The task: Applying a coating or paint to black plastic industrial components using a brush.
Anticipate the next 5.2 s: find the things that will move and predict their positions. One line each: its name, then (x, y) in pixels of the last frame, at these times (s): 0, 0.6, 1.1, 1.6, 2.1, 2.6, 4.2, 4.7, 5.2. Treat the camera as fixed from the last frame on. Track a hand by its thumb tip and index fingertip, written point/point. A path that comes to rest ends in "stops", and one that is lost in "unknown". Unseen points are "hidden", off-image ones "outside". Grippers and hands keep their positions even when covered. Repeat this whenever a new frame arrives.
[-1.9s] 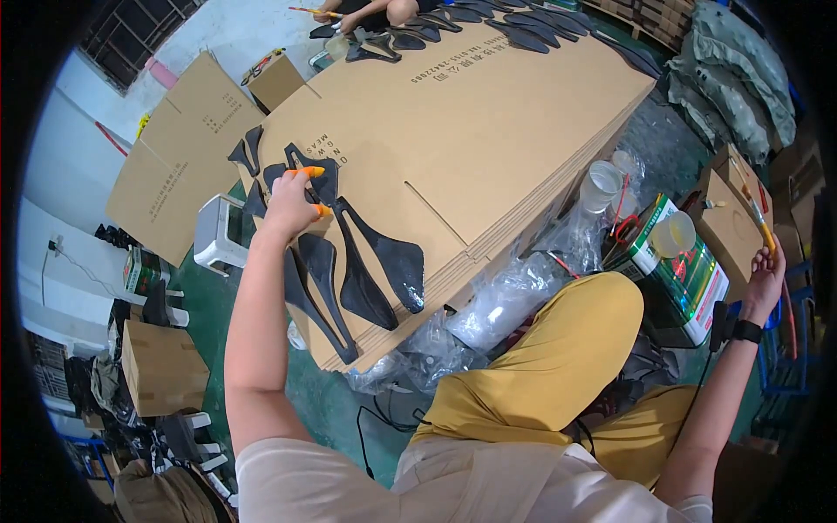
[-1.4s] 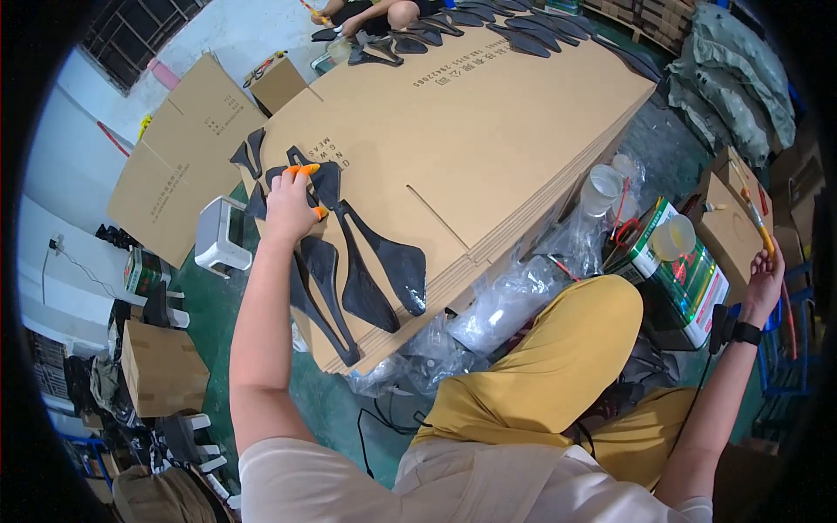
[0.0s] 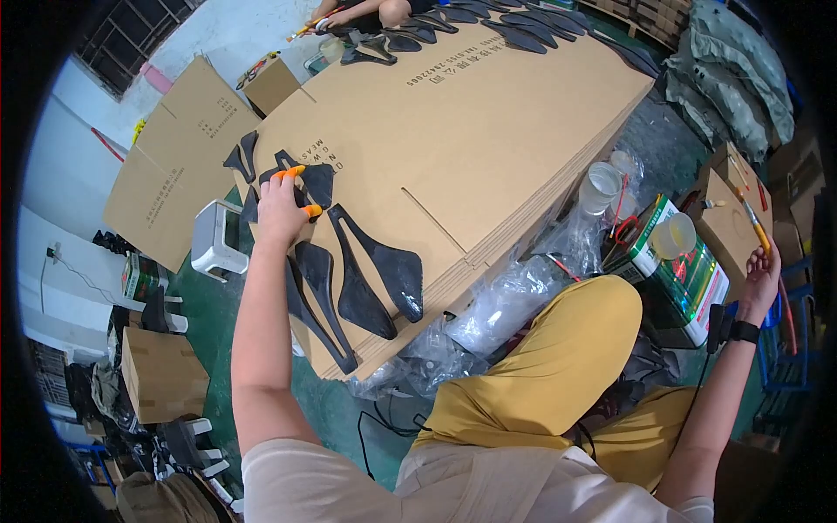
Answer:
paintbrush with red and yellow handle: (766, 245) (766, 225) (653, 152) (556, 127) (385, 103) (317, 114) (302, 156) (300, 169) (306, 163)
left hand: (305, 210)/(292, 173) (308, 212)/(297, 201) (314, 211)/(307, 202) (310, 215)/(304, 205) (311, 223)/(307, 210) (314, 230)/(309, 210) (317, 231)/(311, 222) (315, 230)/(310, 225) (308, 232)/(311, 219)
right hand: (771, 250)/(767, 234) (772, 226)/(768, 218) (656, 141)/(636, 133) (525, 121)/(515, 113) (355, 116)/(348, 123) (302, 118)/(301, 126) (291, 163)/(288, 160) (290, 172)/(288, 168) (301, 167)/(297, 164)

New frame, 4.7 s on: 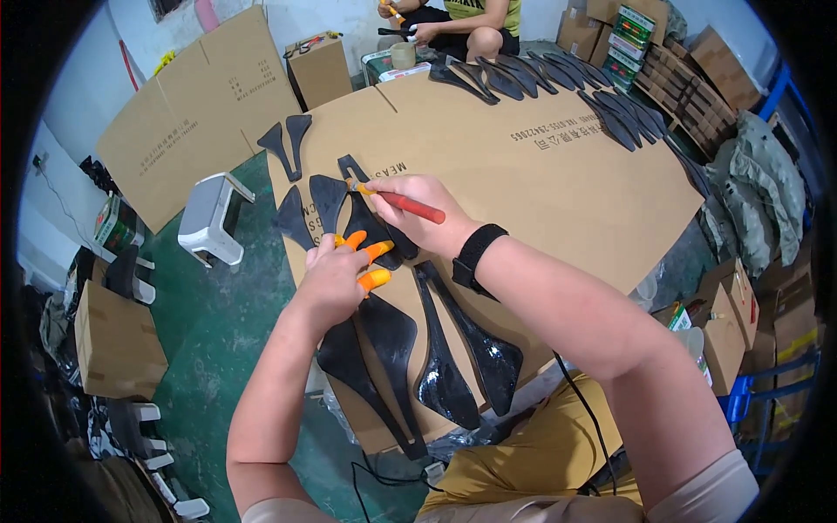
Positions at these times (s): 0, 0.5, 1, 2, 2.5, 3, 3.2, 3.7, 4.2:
paintbrush with red and yellow handle: (390, 199) (397, 193) (464, 172) (479, 244) (526, 212) (533, 227) (526, 237) (503, 258) (494, 289)
black forked saddle-shaped piece: (374, 220) (378, 213) (379, 209) (383, 207) (385, 197) (398, 193) stops
left hand: (381, 275)/(370, 265) (368, 274)/(373, 257) (378, 275)/(373, 252) (375, 271)/(374, 243) (374, 262)/(368, 221) (378, 245)/(381, 204) (378, 239)/(381, 205) stops
right hand: (378, 198)/(372, 191) (391, 196)/(383, 189) (449, 171)/(434, 166) (471, 245)/(460, 240) (510, 213)/(490, 205) (521, 228)/(499, 216) (511, 235)/(493, 228) (490, 259)/(478, 251) (489, 286)/(479, 279)

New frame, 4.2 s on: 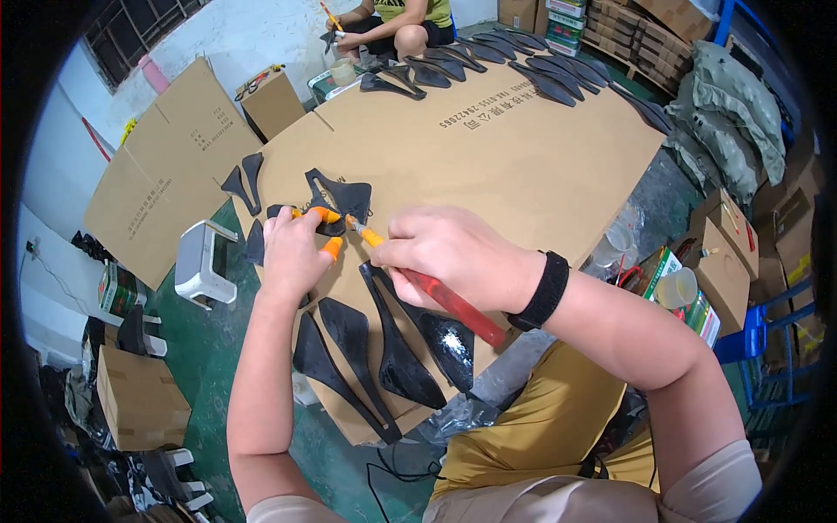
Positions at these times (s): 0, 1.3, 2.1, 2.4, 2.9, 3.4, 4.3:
paintbrush with red and yellow handle: (411, 271) (415, 222) (398, 216) (395, 217) (385, 211) (395, 198) (372, 172)
black forked saddle-shaped piece: (336, 201) (338, 213) (326, 215) stops
left hand: (327, 248)/(320, 221) (325, 268)/(329, 238) (329, 268)/(323, 239) (328, 269)/(325, 240) (318, 277)/(317, 246) (331, 285)/(327, 252) (329, 285)/(323, 256)
right hand: (406, 270)/(393, 264) (406, 223)/(390, 219) (387, 217)/(374, 213) (383, 218)/(370, 213) (374, 216)/(368, 213) (381, 201)/(375, 206) (344, 181)/(347, 186)

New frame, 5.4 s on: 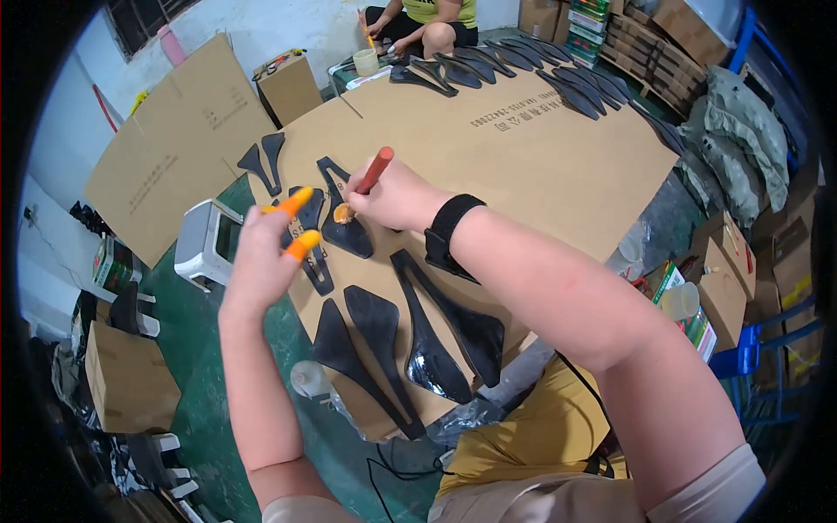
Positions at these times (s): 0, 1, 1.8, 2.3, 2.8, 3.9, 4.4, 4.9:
paintbrush with red and yellow handle: (364, 187) (393, 158) (676, 161) (767, 310) (756, 360) (771, 422) (773, 427) (768, 415)
black forked saddle-shaped piece: hidden hidden hidden hidden hidden (600, 417) (582, 426) (630, 419)
left hand: (311, 245)/(301, 216) (309, 355)/(292, 314) (246, 370)/(243, 319) (560, 348)/(556, 303) (586, 366)/(587, 326) (620, 387)/(612, 383) (590, 421)/(589, 414) (638, 417)/(631, 410)
right hand: (353, 194)/(358, 195) (369, 167)/(378, 176) (667, 143)/(640, 122) (766, 309)/(766, 285) (743, 349)/(755, 335) (783, 398)/(778, 397) unknown

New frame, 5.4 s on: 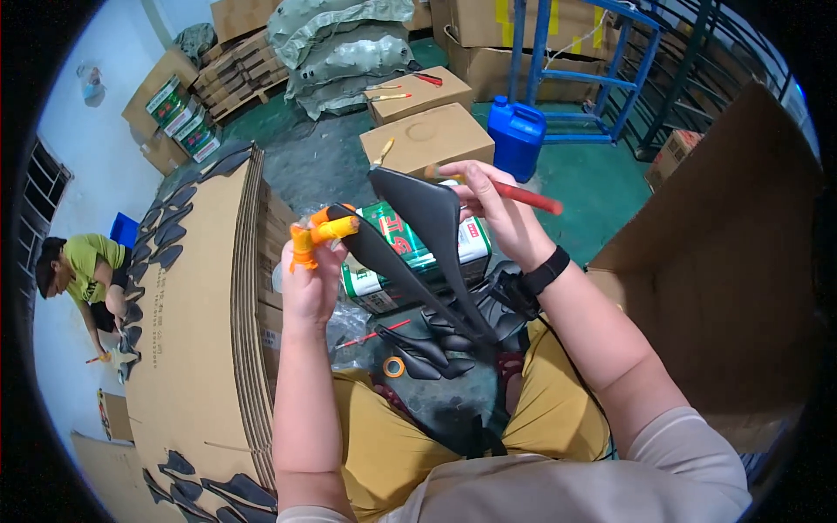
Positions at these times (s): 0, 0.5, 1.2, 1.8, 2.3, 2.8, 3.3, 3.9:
paintbrush with red and yellow handle: (490, 187) (441, 191) (386, 220) (385, 213) (379, 206) (403, 150) (370, 194) (397, 156)
black forked saddle-shaped piece: (425, 255) (385, 251) (346, 256) (342, 233) (327, 238) (287, 231) (289, 242) (297, 237)
left hand: (304, 239)/(318, 217) (353, 238)/(323, 208) (334, 243)/(311, 216) (325, 241)/(303, 214) (349, 239)/(329, 221) (301, 240)/(288, 224) (295, 258)/(287, 240) (302, 255)/(297, 236)
right hand: (469, 166)/(444, 175) (406, 198)/(422, 198) (360, 232)/(372, 227) (364, 227)/(368, 211) (361, 223)/(359, 207) (390, 135)/(375, 163) (356, 203)/(362, 209) (377, 165)/(375, 174)

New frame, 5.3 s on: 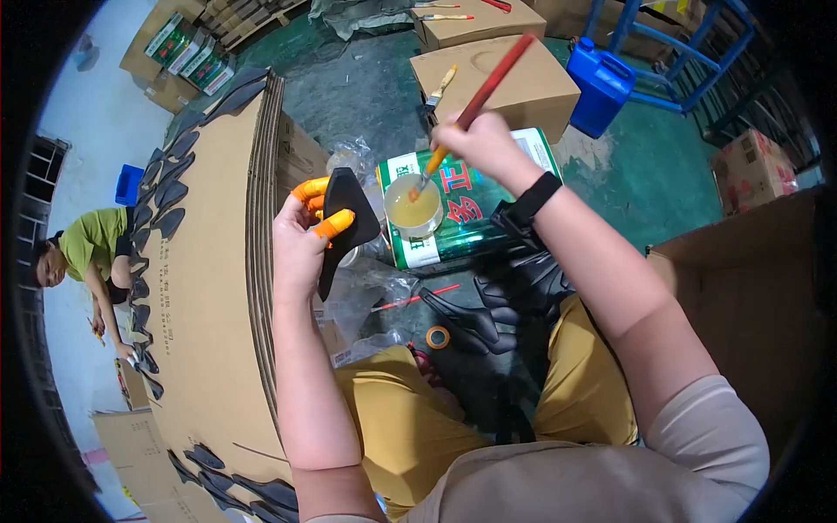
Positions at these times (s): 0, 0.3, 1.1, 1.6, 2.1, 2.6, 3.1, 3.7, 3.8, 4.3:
paintbrush with red and yellow handle: (463, 123) (447, 130) (517, 79) (510, 82) (511, 78) (496, 89) (451, 117) (501, 82) (508, 79) (483, 104)
black forked saddle-shaped piece: (345, 222) (342, 225) (367, 211) (352, 212) (345, 213) (329, 216) (325, 210) (338, 203) stops
left hand: (350, 216)/(334, 186) (340, 218)/(327, 190) (353, 204)/(344, 168) (336, 205)/(331, 172) (315, 206)/(319, 178) (296, 207)/(299, 183) (292, 196)/(299, 177) (292, 189)/(313, 167) (293, 187)/(314, 165) (291, 182)/(307, 157)
right hand: (439, 133)/(440, 144) (415, 153)/(431, 155) (461, 77)/(456, 105) (453, 85)/(444, 107) (460, 79)/(457, 106) (449, 96)/(447, 120) (428, 138)/(434, 138) (446, 87)/(438, 106) (452, 79)/(440, 101) (430, 106)/(426, 129)

